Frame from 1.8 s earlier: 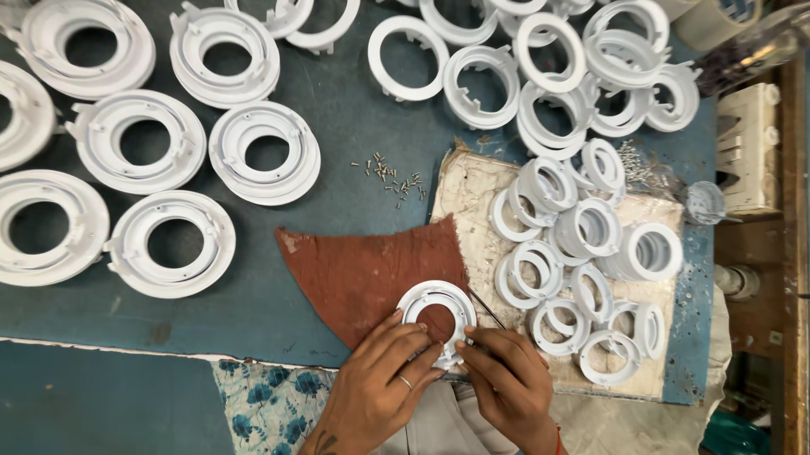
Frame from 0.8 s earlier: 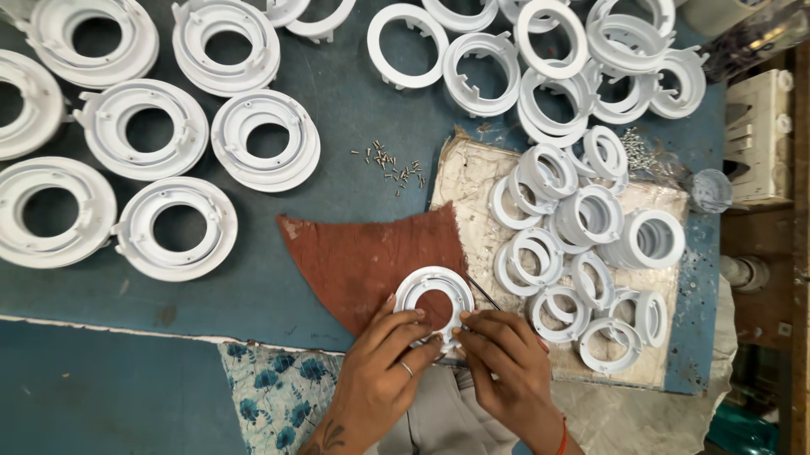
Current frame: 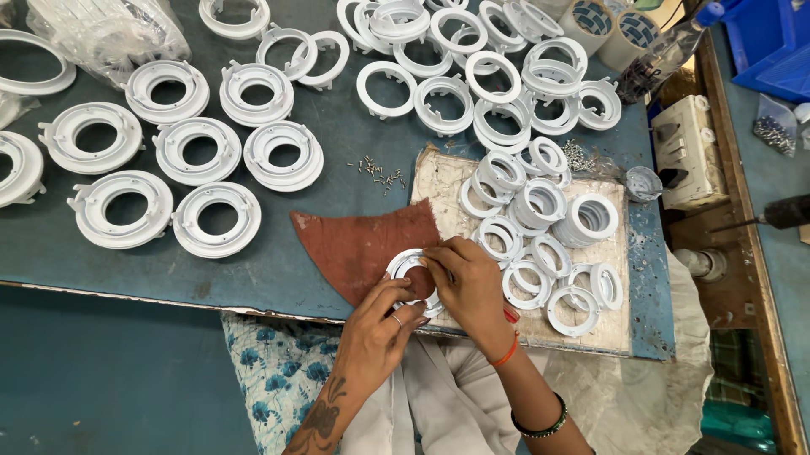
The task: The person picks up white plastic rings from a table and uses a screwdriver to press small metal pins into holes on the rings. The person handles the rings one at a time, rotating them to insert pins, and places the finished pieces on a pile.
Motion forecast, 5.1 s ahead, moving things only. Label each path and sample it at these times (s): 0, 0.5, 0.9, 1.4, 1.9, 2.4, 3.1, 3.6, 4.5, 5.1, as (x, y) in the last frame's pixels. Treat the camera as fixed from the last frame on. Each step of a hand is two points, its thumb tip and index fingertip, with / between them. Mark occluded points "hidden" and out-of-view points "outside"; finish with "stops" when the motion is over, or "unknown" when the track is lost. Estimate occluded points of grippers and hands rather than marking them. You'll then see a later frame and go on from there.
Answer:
left hand: (420, 320)/(422, 305) (425, 313)/(419, 299) (432, 317)/(428, 294) (420, 314)/(425, 298) (423, 311)/(423, 297) (417, 314)/(436, 297) stops
right hand: (426, 259)/(427, 251) (427, 253)/(431, 245) (426, 250)/(429, 238) (429, 248)/(432, 239) (427, 251)/(432, 244) (424, 257)/(430, 251) (430, 216)/(430, 206) (398, 169)/(392, 165) (397, 173)/(393, 173) (451, 242)/(452, 228)

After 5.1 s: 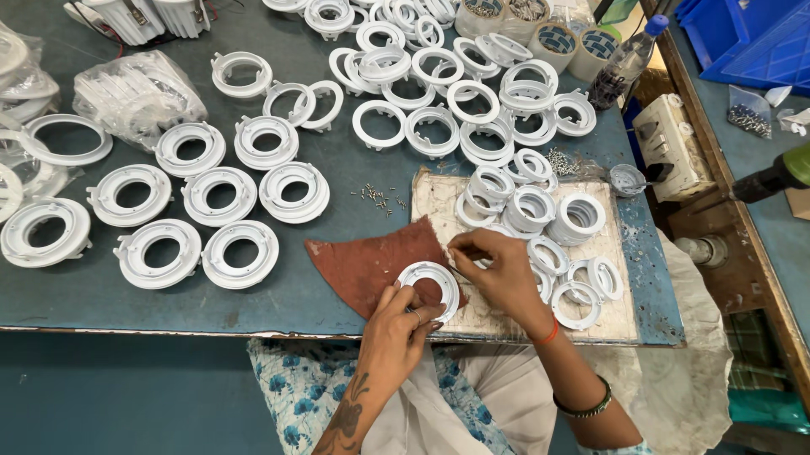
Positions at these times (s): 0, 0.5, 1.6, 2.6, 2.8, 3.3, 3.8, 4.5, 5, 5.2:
left hand: (428, 325)/(442, 308) (427, 326)/(443, 308) (431, 332)/(445, 312) (431, 332)/(448, 312) (430, 332)/(447, 312) (429, 333)/(448, 311) (435, 328)/(440, 302) (432, 329)/(441, 312) (434, 337)/(435, 326) (441, 338)/(433, 335)
right hand: (453, 253)/(452, 240) (383, 276)/(378, 273) (466, 347)/(466, 336) (454, 330)/(449, 321) (453, 328)/(452, 321) (452, 324)/(458, 312) (454, 323)/(461, 309) (457, 332)/(463, 323) stops

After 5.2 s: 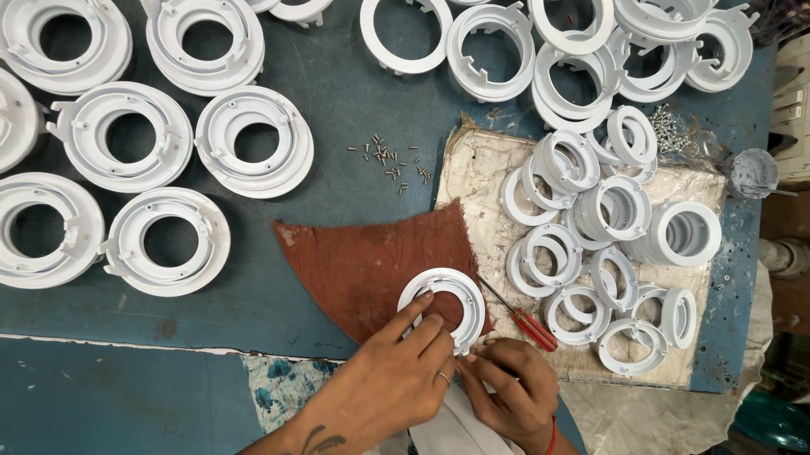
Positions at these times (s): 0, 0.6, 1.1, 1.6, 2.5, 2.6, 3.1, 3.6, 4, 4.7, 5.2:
left hand: (438, 373)/(428, 362) (421, 307)/(412, 296) (425, 301)/(419, 292) (418, 321)/(414, 293) (430, 312)/(425, 283) (431, 307)/(420, 288) (421, 306)/(413, 303) (442, 340)/(444, 321) (448, 362)/(455, 338) (443, 366)/(453, 345) (438, 356)/(454, 341)
right hand: (460, 359)/(474, 357) (472, 303)/(476, 292) (472, 310)/(474, 298) (494, 326)/(472, 294) (498, 322)/(473, 294) (501, 324)/(472, 294) (497, 324)/(469, 293) (493, 321)/(469, 291) (490, 321)/(467, 294) (466, 370)/(470, 366) (454, 356)/(462, 350)

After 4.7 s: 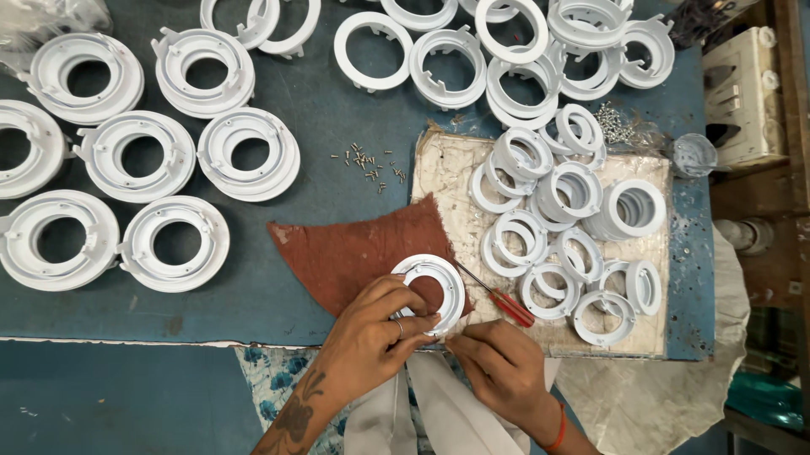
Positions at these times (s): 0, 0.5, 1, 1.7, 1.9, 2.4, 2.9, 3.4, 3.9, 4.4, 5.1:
red-handled screwdriver: (495, 294) (495, 294) (495, 294) (495, 294) (495, 294) (495, 294) (495, 294) (494, 298) (515, 362) (471, 362) (470, 361)
right hand: (454, 347)/(455, 338) (443, 335)/(448, 326) (444, 336)/(453, 327) (449, 336)/(457, 319) (449, 332)/(456, 319) (448, 334)/(450, 320) (450, 348)/(451, 332) (498, 337)/(501, 320) (536, 398)/(524, 371) (471, 396)/(465, 360) (478, 393)/(464, 363)

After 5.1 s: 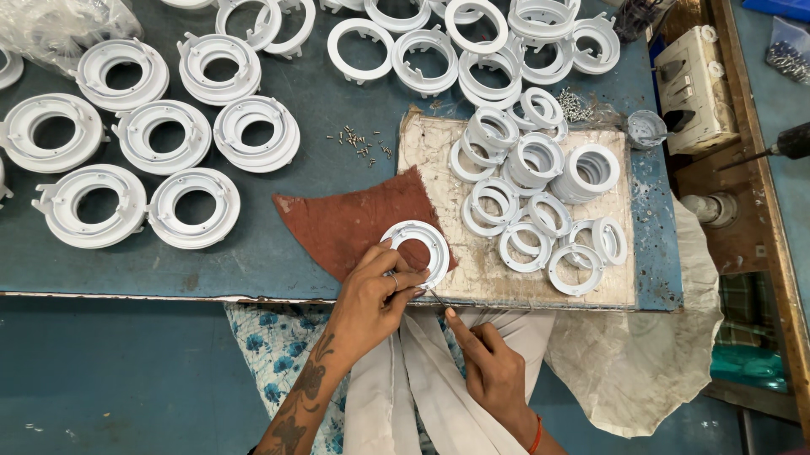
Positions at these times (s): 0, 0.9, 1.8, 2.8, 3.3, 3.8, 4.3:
white plastic ring assembly: (414, 254) (413, 254) (413, 252) (413, 253) (413, 252) (415, 256) (400, 277)
red-handled screwdriver: (461, 324) (452, 329) (451, 323) (450, 334) (444, 335) (459, 352) (524, 314)
left hand: (413, 289)/(427, 272) (414, 290)/(427, 275) (412, 287)/(427, 272) (411, 289)/(428, 273) (411, 288)/(428, 272) (412, 292)/(428, 275) (401, 323)/(413, 278)
right hand: (468, 345)/(451, 311) (465, 328)/(448, 327) (456, 328)/(442, 326) (456, 320)/(431, 324) (454, 335)/(422, 341) (465, 331)/(430, 355) (518, 316)/(496, 313)

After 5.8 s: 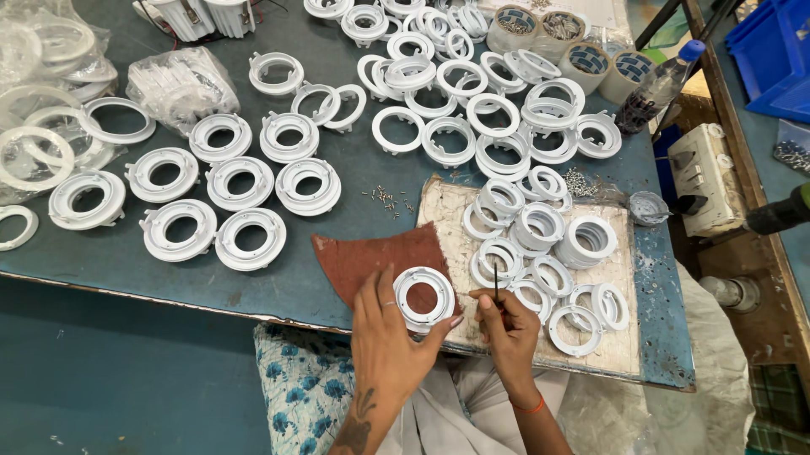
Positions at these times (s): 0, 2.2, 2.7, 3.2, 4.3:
white plastic ring assembly: (423, 298) (402, 285) stops
red-handled screwdriver: (497, 303) hidden hidden (460, 317) (474, 297)
right hand: (484, 300)/(474, 295) (467, 303)/(465, 292) (469, 304)/(463, 294) (459, 312)/(462, 306) (474, 310)/(475, 290)

